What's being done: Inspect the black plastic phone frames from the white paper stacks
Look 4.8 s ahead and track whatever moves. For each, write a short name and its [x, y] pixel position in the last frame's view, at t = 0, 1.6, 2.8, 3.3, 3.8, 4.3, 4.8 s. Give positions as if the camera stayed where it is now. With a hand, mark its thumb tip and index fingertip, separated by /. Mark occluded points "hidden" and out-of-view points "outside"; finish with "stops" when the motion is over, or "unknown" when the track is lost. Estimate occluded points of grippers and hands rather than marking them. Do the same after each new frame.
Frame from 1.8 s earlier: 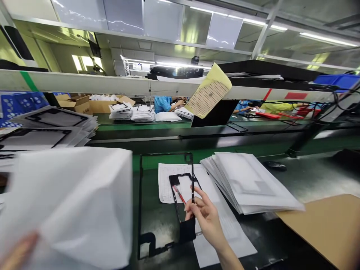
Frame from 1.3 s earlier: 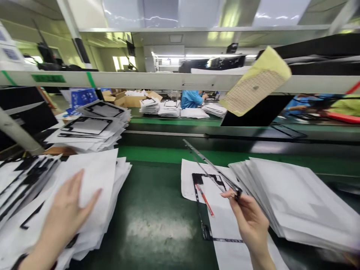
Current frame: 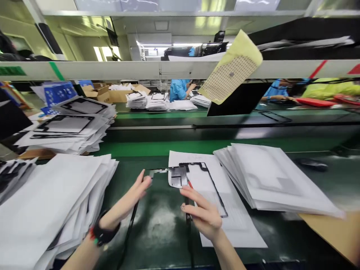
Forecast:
black plastic frame: [162, 214] [163, 190] [144, 197] [149, 208] [158, 175] [163, 184] [170, 190]
left hand: [144, 177]/[142, 170] [140, 188]/[131, 160] unknown
right hand: [192, 206]/[182, 209] [202, 197]/[193, 193] [201, 223]/[200, 209] [201, 259]/[192, 238] [205, 173]/[195, 188] [217, 201]/[200, 180] [235, 206]/[214, 183]

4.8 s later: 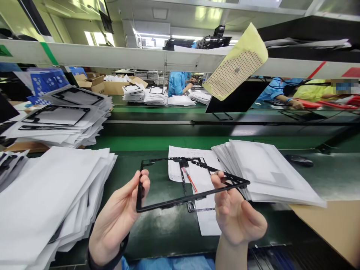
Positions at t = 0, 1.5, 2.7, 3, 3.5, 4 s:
black plastic frame: [183, 182] [175, 157] [73, 182] [73, 182] [73, 182] hidden
white translucent sleeve: [270, 171] [270, 171] [218, 158] [169, 183] [129, 185] [65, 189]
black plastic frame: hidden hidden hidden hidden [182, 175] [151, 206]
left hand: [132, 181]/[139, 170] [157, 176]/[155, 167] [141, 180]/[132, 163] [166, 176]/[163, 173] unknown
right hand: [242, 197]/[222, 175] [225, 157]/[224, 155] [225, 150]/[224, 152] [186, 171]/[181, 169] [207, 170]/[202, 175] [191, 200]/[176, 209]

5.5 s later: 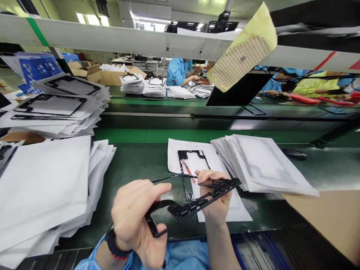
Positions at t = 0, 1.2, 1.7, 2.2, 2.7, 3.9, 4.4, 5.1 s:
black plastic frame: [188, 199] [137, 183] [150, 196] [154, 139] [167, 174] [190, 189] [191, 185] [191, 181]
left hand: [158, 211]/[170, 183] [82, 180]/[108, 182] unknown
right hand: [215, 181]/[209, 181] [210, 185]/[210, 183] [224, 238]/[209, 226] [213, 159]/[205, 172] [219, 175]/[207, 174] [248, 193]/[237, 184] [252, 201]/[238, 178] [254, 198]/[237, 172]

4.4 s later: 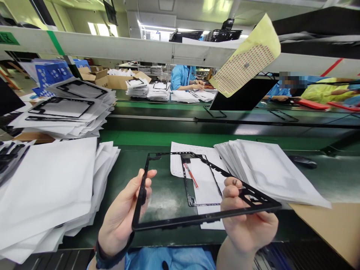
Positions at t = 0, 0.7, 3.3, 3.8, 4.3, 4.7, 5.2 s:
black plastic frame: [194, 190] [194, 185] [191, 202] [179, 201] [173, 182] [166, 125] [181, 177]
left hand: [135, 178]/[145, 172] [132, 187]/[144, 175] [182, 206]/[157, 214] unknown
right hand: [256, 208]/[242, 185] [258, 206]/[241, 179] [260, 215]/[245, 195] [235, 234]/[227, 211] [200, 184]/[191, 187] [206, 154]/[199, 161] [195, 195]/[187, 190]

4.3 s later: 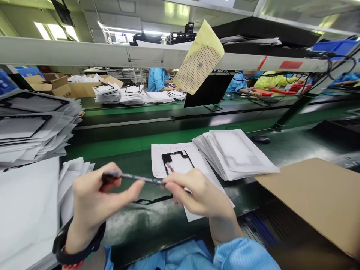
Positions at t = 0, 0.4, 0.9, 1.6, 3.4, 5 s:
black plastic frame: [141, 186] [133, 129] [149, 179] [166, 188] [152, 193] hidden
right hand: [166, 182]/[161, 186] [176, 150]/[173, 158] [160, 194]/[153, 191] [164, 218]/[156, 206] [172, 204]/[155, 206] [244, 131]/[248, 130]

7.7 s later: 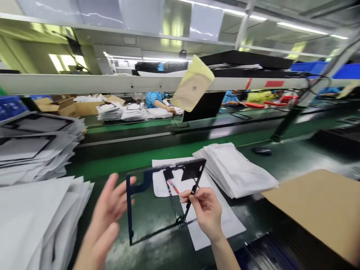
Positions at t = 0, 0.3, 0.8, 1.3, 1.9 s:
black plastic frame: [163, 199] [173, 207] [166, 223] [157, 207] [150, 229]
right hand: [193, 196]/[197, 198] [183, 198]/[187, 194] [177, 199]/[181, 197] [182, 199]/[183, 196] [189, 214]/[182, 211]

